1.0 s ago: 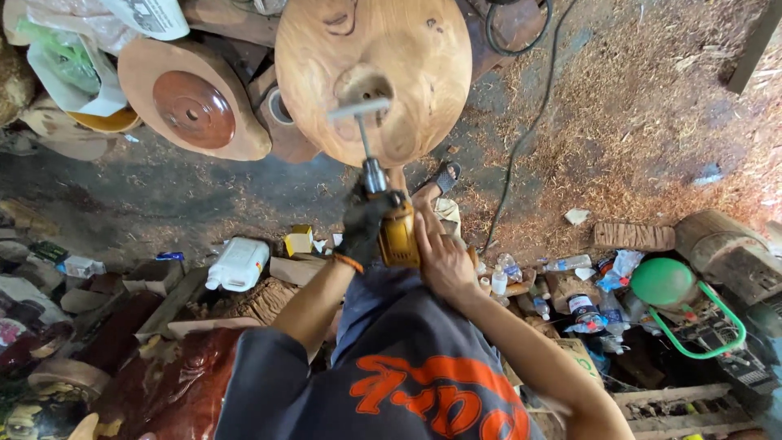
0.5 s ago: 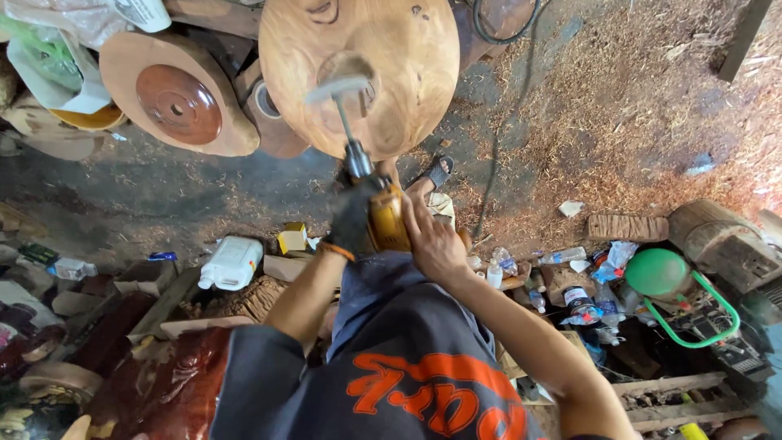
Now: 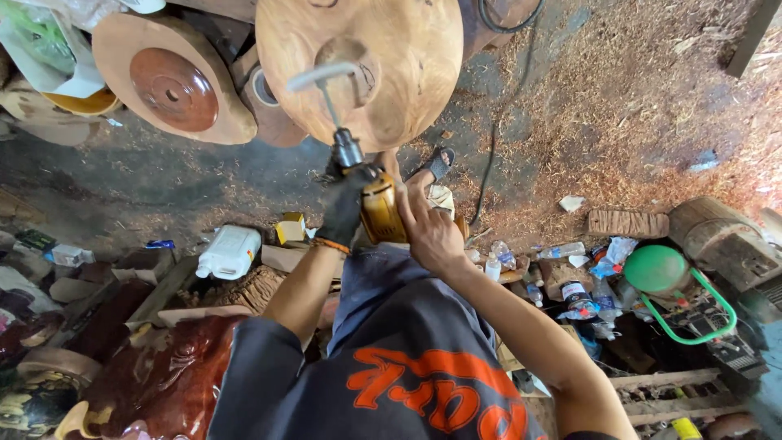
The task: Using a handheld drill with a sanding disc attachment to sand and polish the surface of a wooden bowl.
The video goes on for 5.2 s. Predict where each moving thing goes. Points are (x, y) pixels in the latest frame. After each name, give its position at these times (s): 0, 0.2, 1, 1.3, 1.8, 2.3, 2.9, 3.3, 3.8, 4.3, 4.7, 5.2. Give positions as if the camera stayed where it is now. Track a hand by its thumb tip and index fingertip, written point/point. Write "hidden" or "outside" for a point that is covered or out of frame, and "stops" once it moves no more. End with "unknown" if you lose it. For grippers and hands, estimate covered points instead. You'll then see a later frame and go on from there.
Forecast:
yellow electric drill with sanding disc: (375, 196) (395, 216) (401, 201) (382, 181) (386, 189) (386, 219) (370, 181) (381, 187) (414, 190) (736, 169) outside hidden
left hand: (377, 178)/(371, 157) (390, 189)/(382, 166) (401, 175)/(391, 151) (378, 158)/(372, 141) (381, 167)/(381, 155) (379, 187)/(375, 167) (368, 155)/(369, 149) (377, 165)/(381, 157) (393, 163)/(406, 154) (716, 122)/(708, 103) outside unknown
right hand: (419, 232)/(406, 189) (431, 243)/(421, 203) (438, 236)/(431, 191) (424, 222)/(414, 176) (425, 234)/(416, 185) (424, 249)/(415, 206) (410, 222)/(402, 173) (422, 225)/(411, 176) (468, 216)/(446, 177) outside outside unknown

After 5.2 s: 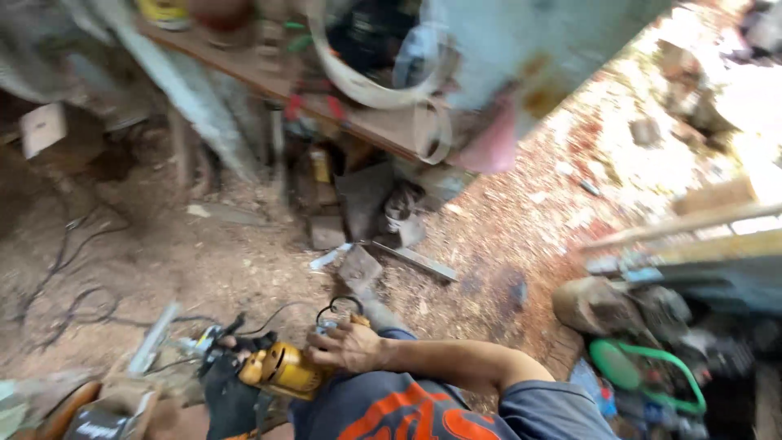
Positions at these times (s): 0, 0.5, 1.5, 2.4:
yellow electric drill with sanding disc: (275, 368) (138, 265) outside outside
left hand: (273, 326)/(282, 315) (90, 257)/(80, 242) outside outside
right hand: (335, 360)/(312, 350) (193, 249)/(156, 240) outside outside

